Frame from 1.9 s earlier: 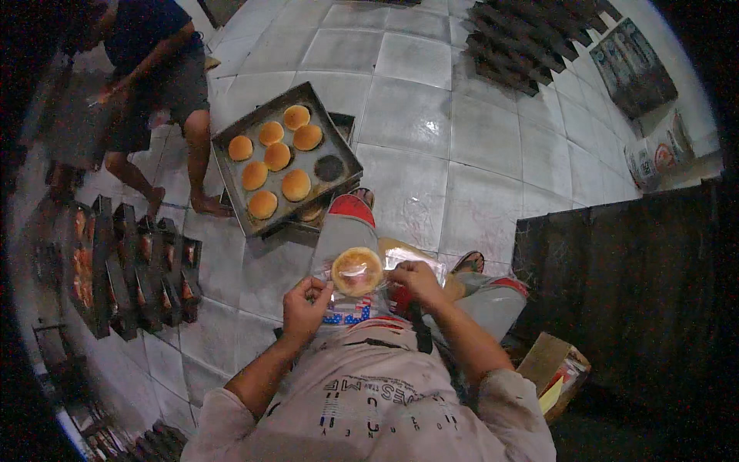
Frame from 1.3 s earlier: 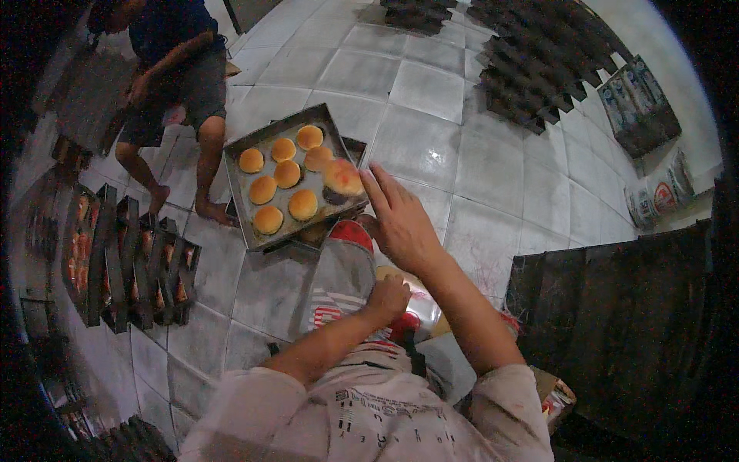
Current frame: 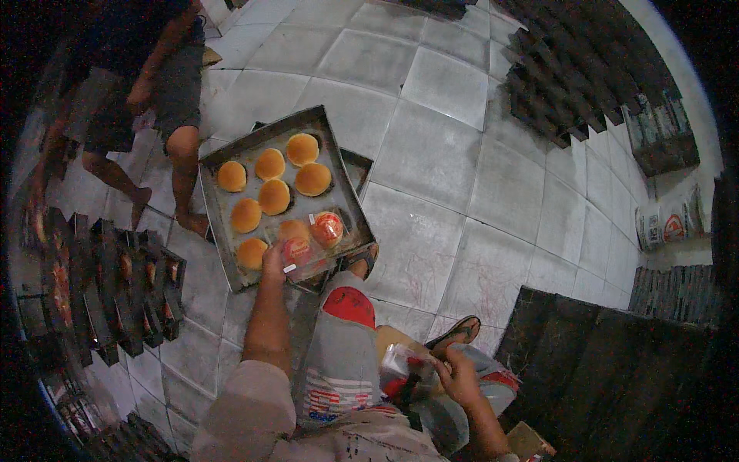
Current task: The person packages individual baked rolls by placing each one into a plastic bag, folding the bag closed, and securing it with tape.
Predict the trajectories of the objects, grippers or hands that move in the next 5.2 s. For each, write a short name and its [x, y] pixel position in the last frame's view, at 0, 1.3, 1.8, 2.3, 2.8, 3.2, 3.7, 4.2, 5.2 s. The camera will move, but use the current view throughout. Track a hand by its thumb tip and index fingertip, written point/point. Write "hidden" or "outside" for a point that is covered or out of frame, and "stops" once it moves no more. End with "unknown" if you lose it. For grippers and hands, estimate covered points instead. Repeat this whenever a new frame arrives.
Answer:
golden bread roll: [293, 236] [525, 355] [442, 375] [450, 369] [399, 382] [404, 373] [400, 364] [371, 328] [366, 340]
clear plastic bag with red logo: [300, 253] [395, 343] [400, 356] [429, 322] [392, 354] [397, 354] [389, 348] [365, 317] [363, 342]
left hand: [280, 239]/[286, 240] [431, 405]/[440, 382] [435, 401]/[442, 380] [445, 422]/[459, 412] [426, 410]/[430, 399] [436, 433]/[433, 421] [430, 413]/[430, 408] [333, 387]/[348, 376] [317, 380]/[319, 377]
right hand: [435, 361]/[438, 354] [562, 386]/[566, 351] [497, 422]/[498, 415] [501, 430]/[507, 424] [464, 418]/[465, 404] [442, 433]/[446, 401] [506, 388]/[505, 386] [450, 388]/[438, 363] [382, 400]/[384, 378]

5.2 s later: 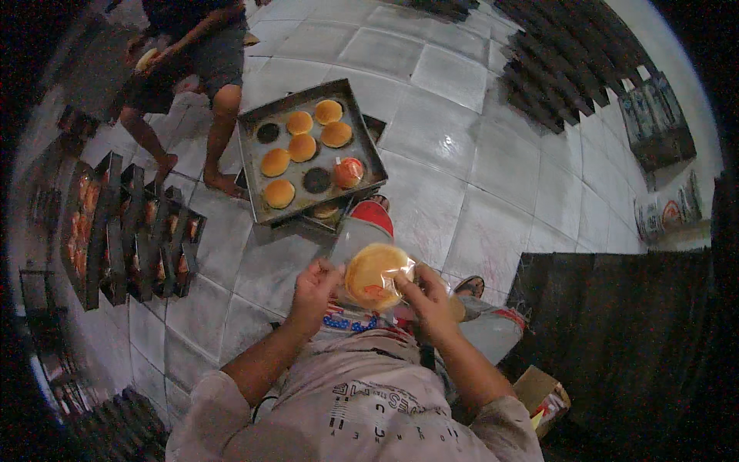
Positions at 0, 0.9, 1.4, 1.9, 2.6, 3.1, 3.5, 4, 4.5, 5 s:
golden bread roll: [378, 276] [313, 175] stops
golden bread roll: [278, 193] [278, 193] [278, 193] [275, 206] [433, 273] [529, 279] [488, 256] [466, 278] [441, 270] [436, 304]
clear plastic bag with red logo: [374, 283] [313, 175] stops
clear plastic bag with red logo: hidden [441, 292] [297, 196] [281, 208] [423, 285] [405, 262] [443, 304] [463, 283] [447, 273] [451, 307]
left hand: [336, 267]/[337, 271] [442, 302]/[448, 285] [287, 187]/[292, 190] [271, 196]/[267, 204] [413, 263]/[416, 262] [408, 246]/[412, 240] [441, 274]/[445, 261] [443, 251]/[453, 239] [432, 252]/[445, 248] [448, 288]/[446, 283]
right hand: [398, 281]/[398, 269] [457, 308]/[463, 290] [450, 237]/[447, 233] [438, 253]/[439, 251] [466, 262]/[438, 246] [550, 290]/[540, 268] [498, 285]/[511, 247] [495, 291]/[497, 284] [493, 274]/[493, 276] [484, 271]/[478, 259]

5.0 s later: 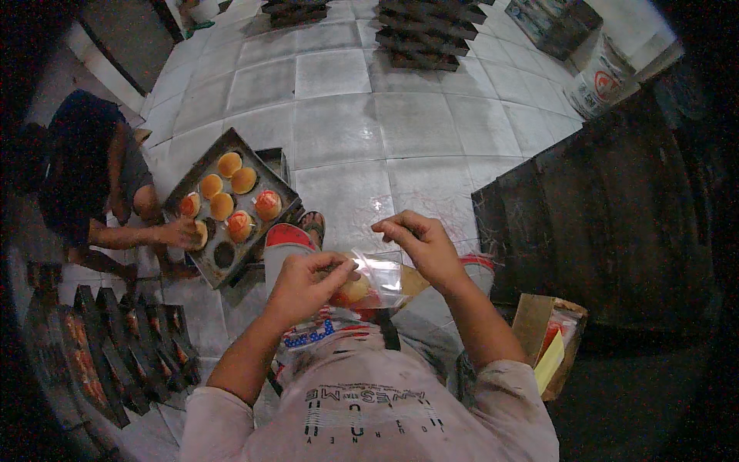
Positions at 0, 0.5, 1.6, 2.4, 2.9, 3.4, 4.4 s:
golden bread roll: [352, 288] [359, 285] [354, 301] [349, 304] [358, 279] [327, 296] [219, 259]
clear plastic bag with red logo: [367, 284] [374, 290] [366, 307] [364, 306] [359, 285] [328, 299] [219, 259]
left hand: [350, 268]/[353, 265] [367, 275]/[370, 264] [361, 289]/[359, 279] [351, 288]/[352, 280] [295, 251]/[308, 250] [292, 316]/[290, 319] [370, 284]/[372, 279]
right hand: [379, 236]/[374, 228] [379, 257]/[386, 253] [366, 283]/[370, 280] [355, 287]/[354, 281] [401, 245]/[397, 232] [344, 291]/[352, 292] [443, 198]/[434, 198]

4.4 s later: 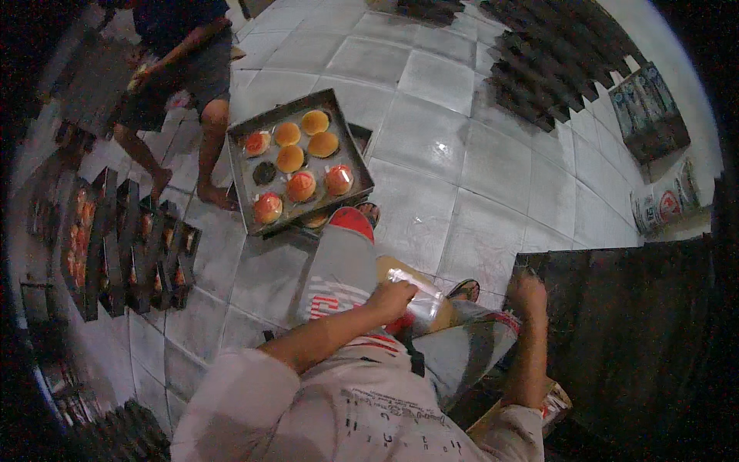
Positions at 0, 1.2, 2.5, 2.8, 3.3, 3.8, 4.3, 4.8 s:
golden bread roll: [315, 122] [315, 122] [453, 275] [471, 270] [438, 255] [422, 285] [416, 269] [396, 301]
clear plastic bag with red logo: [413, 300] [318, 154] [307, 178] [340, 200] [429, 310] [438, 315] [449, 287] [434, 319]
left hand: [408, 301]/[412, 297] [309, 151]/[312, 152] [292, 173]/[286, 175] [314, 190]/[316, 186] [425, 279]/[434, 266] [429, 273]/[435, 266] [431, 276]/[448, 268] [430, 296]/[431, 294]
right hand: [521, 261]/[510, 256] [463, 273]/[465, 274] [465, 260]/[456, 253] [497, 268]/[498, 249] [504, 294]/[498, 265] [486, 301]/[484, 297] [479, 294]/[484, 288] [464, 290]/[461, 279]

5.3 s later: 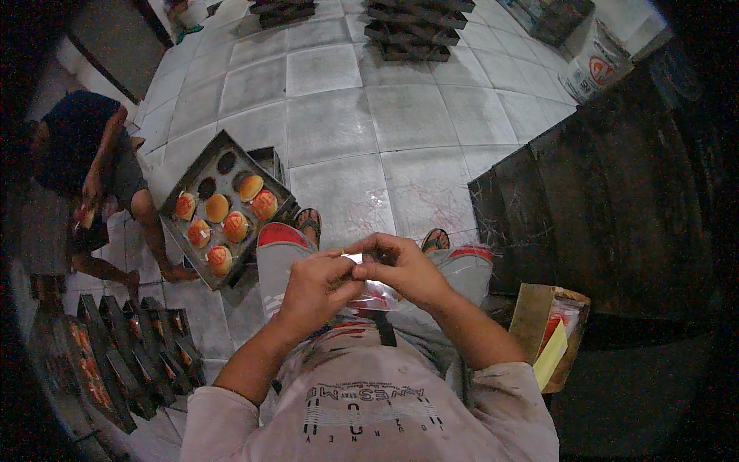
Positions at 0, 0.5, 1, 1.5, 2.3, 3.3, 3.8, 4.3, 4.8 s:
golden bread roll: [358, 285] [362, 293] [360, 295] [352, 298] [313, 243] [208, 152] [224, 166] stops
golden bread roll: [251, 187] [251, 187] [251, 187] [251, 187] [251, 187] [251, 187] [251, 187] [251, 187] [263, 202]
clear plastic bag with red logo: [369, 292] [368, 297] [368, 299] [360, 301] [314, 248] [208, 152] [224, 166] stops
clear plastic bag with red logo: hidden hidden hidden hidden hidden hidden [369, 275] [317, 263] [309, 265]
left hand: [359, 279]/[357, 272] [349, 280]/[352, 274] [345, 285]/[349, 276] [354, 282]/[353, 277] [230, 251]/[239, 242] [357, 262]/[354, 258] [360, 275]/[361, 269] [300, 260]/[299, 251] [302, 271]/[297, 260]
right hand: [355, 270]/[350, 252] [366, 270]/[373, 266] [350, 277]/[357, 271] [357, 278]/[357, 272] [309, 209]/[307, 208] [213, 157]/[206, 123] [410, 228]/[411, 213] [312, 177]/[316, 182] [267, 204]/[272, 207]

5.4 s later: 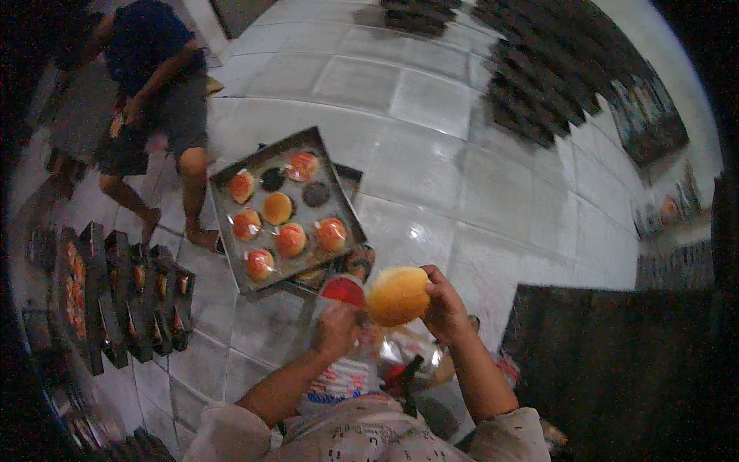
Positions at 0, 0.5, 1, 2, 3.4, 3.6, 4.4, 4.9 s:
golden bread roll: [398, 296] [515, 356] [449, 401] [421, 412] [417, 424] [421, 431] [416, 398] [368, 341]
clear plastic bag with red logo: [367, 337] [423, 386] [434, 409] [428, 406] [423, 425] [423, 429] [421, 397] [368, 346]
left hand: [358, 324]/[363, 313] [413, 369]/[422, 354] [421, 375]/[433, 356] [420, 388]/[423, 378] [422, 408]/[424, 399] [428, 412]/[430, 403] [401, 378]/[404, 373] [319, 346]/[326, 344]
right hand: [422, 285]/[411, 277] [533, 350]/[529, 321] [484, 391]/[478, 391] [449, 386]/[451, 372] [426, 416]/[430, 403] [445, 421]/[449, 410] [491, 369]/[494, 366] [414, 330]/[414, 321]

